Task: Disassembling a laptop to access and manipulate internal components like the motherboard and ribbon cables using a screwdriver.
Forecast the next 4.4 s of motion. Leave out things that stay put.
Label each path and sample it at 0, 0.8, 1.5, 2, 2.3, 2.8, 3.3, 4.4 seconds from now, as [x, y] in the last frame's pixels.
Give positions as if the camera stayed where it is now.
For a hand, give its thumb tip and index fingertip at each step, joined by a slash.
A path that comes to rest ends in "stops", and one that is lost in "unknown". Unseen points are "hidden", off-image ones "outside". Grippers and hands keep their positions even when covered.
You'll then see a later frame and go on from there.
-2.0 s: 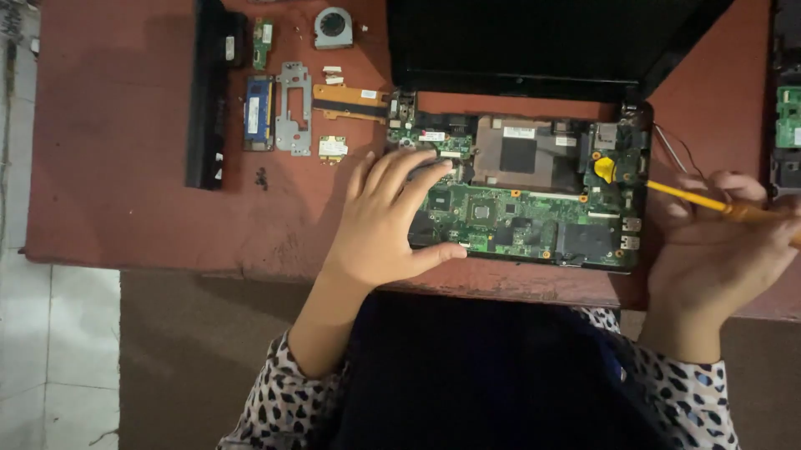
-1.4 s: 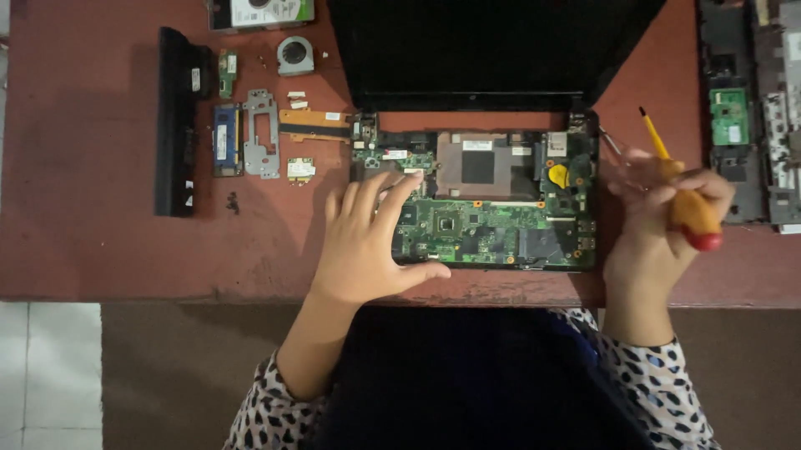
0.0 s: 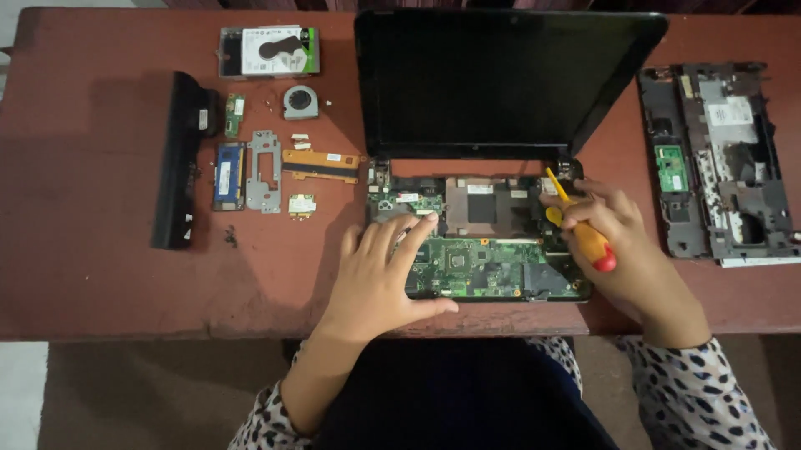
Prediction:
yellow screwdriver with red cap: [584, 231] [579, 232] [584, 250] [579, 239] [579, 240] [582, 241] [610, 228] [653, 282]
yellow coin cell battery: [553, 215] [553, 215] [553, 215] [553, 215] [553, 215] [553, 215] hidden [309, 237]
left hand: [457, 309]/[432, 218] [458, 308]/[431, 217] [458, 310]/[434, 215] [460, 308]/[433, 215] [461, 309]/[434, 215] [460, 309]/[433, 213] [459, 307]/[433, 212] [314, 245]/[315, 235]
right hand: [575, 245]/[567, 229] [562, 248]/[563, 235] [566, 244]/[565, 240] [576, 251]/[564, 236] [568, 254]/[562, 237] [557, 241]/[566, 242] [573, 229]/[596, 237] [614, 262]/[634, 277]

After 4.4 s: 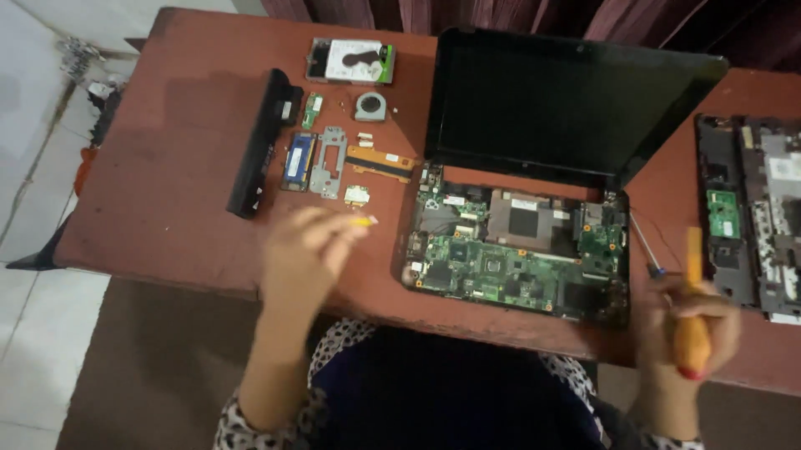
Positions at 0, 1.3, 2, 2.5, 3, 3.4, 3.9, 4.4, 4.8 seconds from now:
yellow screwdriver with red cap: [691, 319] [716, 308] [716, 305] [717, 306] [738, 313] [737, 312] [695, 196] [521, 157] [515, 161]
yellow coin cell battery: [362, 221] [397, 133] stops
left hand: [365, 228]/[368, 219] [440, 246]/[429, 239] [426, 246]/[418, 259] [428, 242]/[415, 259] [449, 251]/[460, 212] [434, 244]/[443, 243] [466, 235]/[465, 209] [462, 238]/[453, 206] [462, 237]/[452, 206]
right hand: [651, 294]/[672, 310] [685, 285]/[714, 293] [680, 286]/[713, 294] [679, 288]/[715, 293] [715, 287]/[735, 292] [714, 288]/[734, 295] [637, 195]/[613, 187] [496, 171]/[502, 152] [489, 175]/[498, 158]

